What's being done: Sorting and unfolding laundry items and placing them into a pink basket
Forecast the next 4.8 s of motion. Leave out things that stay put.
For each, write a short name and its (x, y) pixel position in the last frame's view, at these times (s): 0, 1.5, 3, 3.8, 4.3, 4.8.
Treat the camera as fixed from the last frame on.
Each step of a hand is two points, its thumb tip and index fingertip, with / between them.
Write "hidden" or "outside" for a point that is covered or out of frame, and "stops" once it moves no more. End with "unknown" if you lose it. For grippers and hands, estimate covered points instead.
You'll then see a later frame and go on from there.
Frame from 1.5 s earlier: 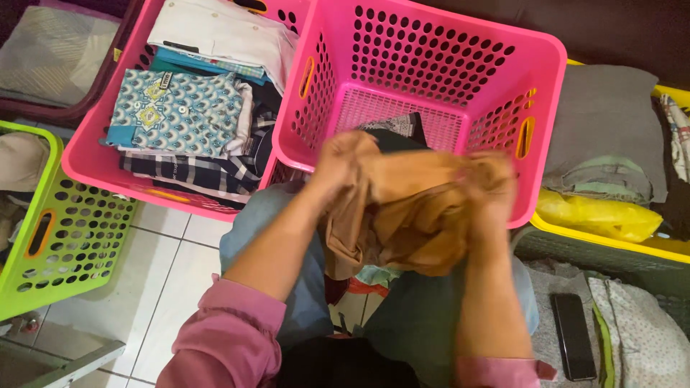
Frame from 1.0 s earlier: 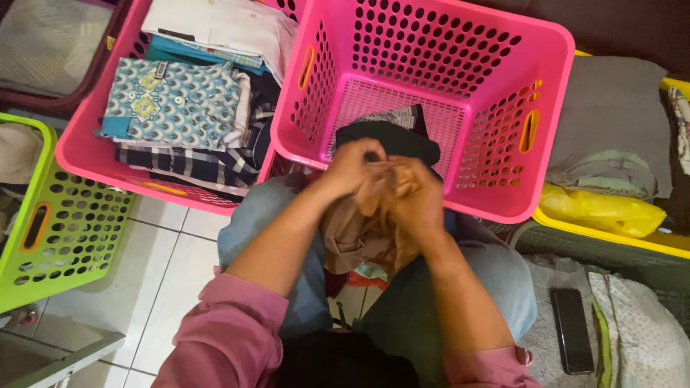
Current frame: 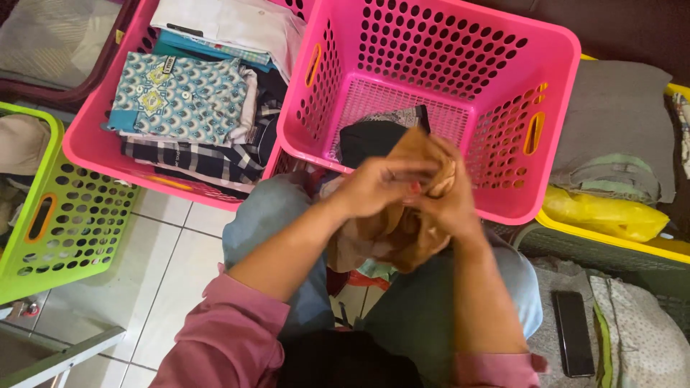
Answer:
mustard brown shirt: (397, 221) (350, 178) (375, 148) (425, 191) (406, 185) (384, 193)
left hand: (416, 182)/(425, 156) (356, 120)/(357, 127) (354, 152)/(363, 141) (388, 180)/(392, 129) (410, 198)/(409, 185) (355, 126)/(356, 144)
right hand: (405, 196)/(440, 141) (363, 214)/(373, 200) (449, 176)/(459, 152) (510, 161)/(504, 137) (477, 168)/(457, 143) (413, 184)/(421, 182)

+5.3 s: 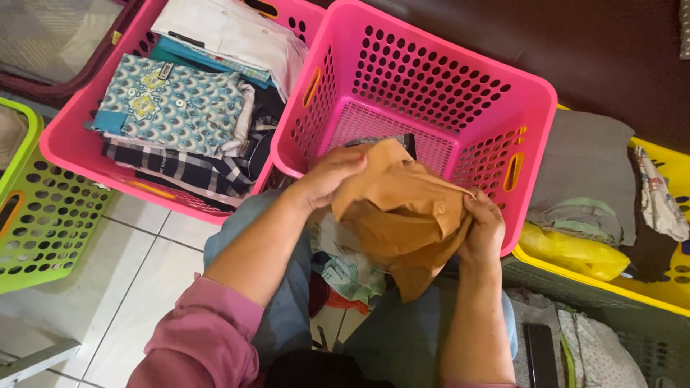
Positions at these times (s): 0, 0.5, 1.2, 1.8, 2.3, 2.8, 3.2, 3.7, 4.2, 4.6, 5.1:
mustard brown shirt: (404, 213) (390, 203) (384, 192) (386, 184) (388, 182) (414, 174) (407, 176) (391, 170) (408, 191) (413, 214) (416, 181)
left hand: (369, 163)/(376, 162) (369, 179)/(372, 162) (345, 146)/(340, 127) (330, 136)/(327, 121) (318, 128)/(316, 112) (325, 126)/(322, 113) (382, 166)/(392, 173) (371, 176)/(370, 162) (390, 221)/(402, 202) (377, 192)/(393, 175) (359, 167)/(370, 148)
right hand: (467, 200)/(464, 197) (421, 211)/(445, 183) (421, 236)/(435, 191) (466, 208)/(465, 206) (459, 231)/(472, 201) (532, 205)/(525, 201) (389, 220)/(385, 191) (420, 202)/(436, 196) (439, 202)/(444, 182) (468, 241)/(472, 213) (468, 210)/(484, 165)

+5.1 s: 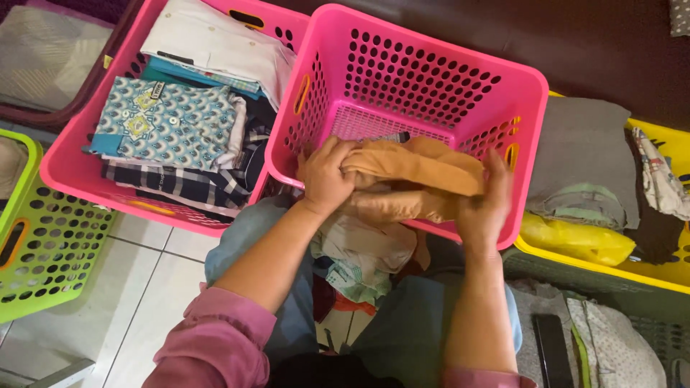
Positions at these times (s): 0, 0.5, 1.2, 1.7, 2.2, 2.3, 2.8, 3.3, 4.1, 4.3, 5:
mustard brown shirt: (410, 178) (391, 179) (435, 184) (393, 123) (501, 158) (540, 154) (426, 159) stops
cream shirt: (369, 239) (369, 239) (369, 239) (369, 239) (369, 239) (369, 239) (369, 239) (382, 227) (435, 218) (371, 201) (436, 210)
left hand: (353, 168)/(362, 148) (411, 229)/(427, 196) (371, 165)/(337, 124) (332, 132)/(337, 130) (368, 155)/(368, 134) (365, 152)/(366, 136) (368, 216)/(371, 203) (350, 223)/(354, 212) (372, 191)/(379, 182) (307, 143)/(318, 122) (373, 242)/(368, 226)
right hand: (463, 203)/(475, 157) (444, 187)/(462, 169) (508, 242)/(512, 220) (434, 210)/(512, 167) (484, 174)/(521, 175) (499, 165)/(527, 176) (434, 197)/(431, 191) (434, 211)/(430, 199) (428, 213)/(430, 200) (434, 206)/(437, 196) (519, 202)/(511, 179)

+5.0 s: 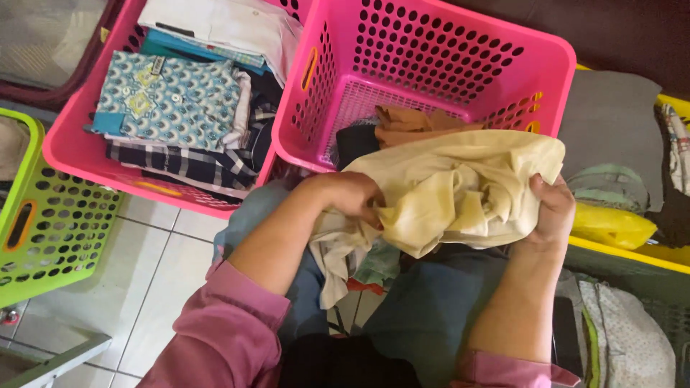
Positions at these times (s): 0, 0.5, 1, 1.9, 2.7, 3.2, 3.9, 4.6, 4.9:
cream shirt: (442, 194) (400, 239) (397, 205) (430, 190) hidden (447, 193) (484, 205) (427, 179) hidden
left hand: (378, 226)/(373, 210) (413, 198)/(418, 176) (386, 144)/(390, 124) (390, 181)/(391, 98) (392, 159)/(392, 145) (371, 148)/(367, 124) (407, 190)/(411, 160) (384, 141)/(379, 120) (408, 149)/(400, 123)
right hand: (531, 182)/(523, 157) (415, 224)/(404, 196) (422, 192)/(424, 178) (452, 183)/(463, 172) (406, 199)/(419, 185) (482, 189)/(492, 177) (420, 193)/(424, 178) (463, 162)/(476, 161) (389, 185)/(390, 165)

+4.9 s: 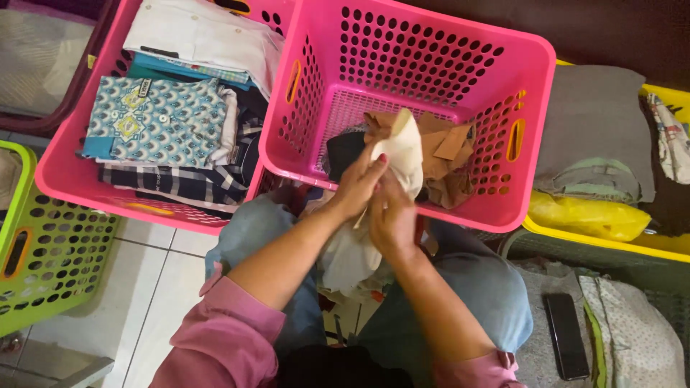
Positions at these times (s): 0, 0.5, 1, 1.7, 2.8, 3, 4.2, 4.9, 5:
cream shirt: (379, 194) (361, 190) (388, 184) (369, 212) (393, 186) (363, 198) (361, 213) (396, 188) (393, 175)
left hand: (395, 154)/(387, 128) (355, 136)/(354, 111) (342, 123)/(342, 120) (388, 195)/(382, 175) (403, 208)/(399, 130) (402, 203)/(408, 172) (390, 187)/(396, 168) (354, 167)/(348, 166) (346, 151)/(345, 151)
right hand: (378, 190)/(379, 170) (392, 193)/(406, 171) (458, 171)/(458, 173) (406, 217)/(408, 197) (463, 179)/(458, 171) (448, 185)/(437, 156) (409, 186)/(415, 168) (519, 162)/(537, 142) (515, 154)/(545, 133)

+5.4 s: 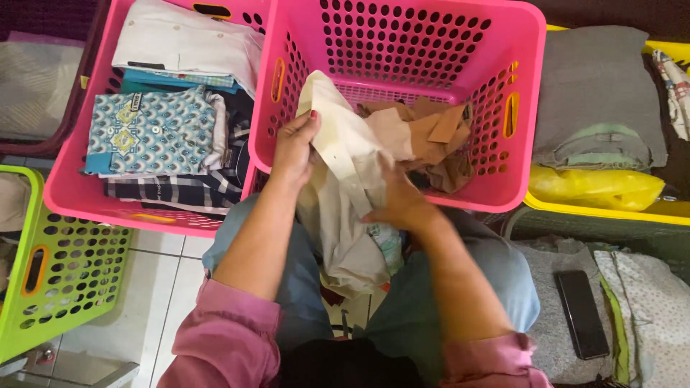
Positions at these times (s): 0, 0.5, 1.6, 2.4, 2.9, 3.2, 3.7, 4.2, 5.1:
cream shirt: (347, 189) (352, 165) (325, 145) (377, 177) (347, 170) (362, 181) (399, 168) (362, 193) (380, 183)
left hand: (312, 115)/(318, 111) (285, 110)/(294, 100) (222, 128)/(260, 93) (323, 137)/(371, 135) (307, 140)/(337, 133) (330, 152)/(347, 144) (295, 124)/(334, 114) (310, 124)/(334, 114) (325, 121)/(359, 127)
right hand: (357, 215)/(379, 151) (430, 154)/(432, 141) (341, 208)/(363, 176) (466, 157)/(466, 156) (403, 192)/(416, 178) (405, 178)/(408, 174) (515, 138)/(503, 126) (404, 194)/(422, 154) (461, 150)/(462, 147)

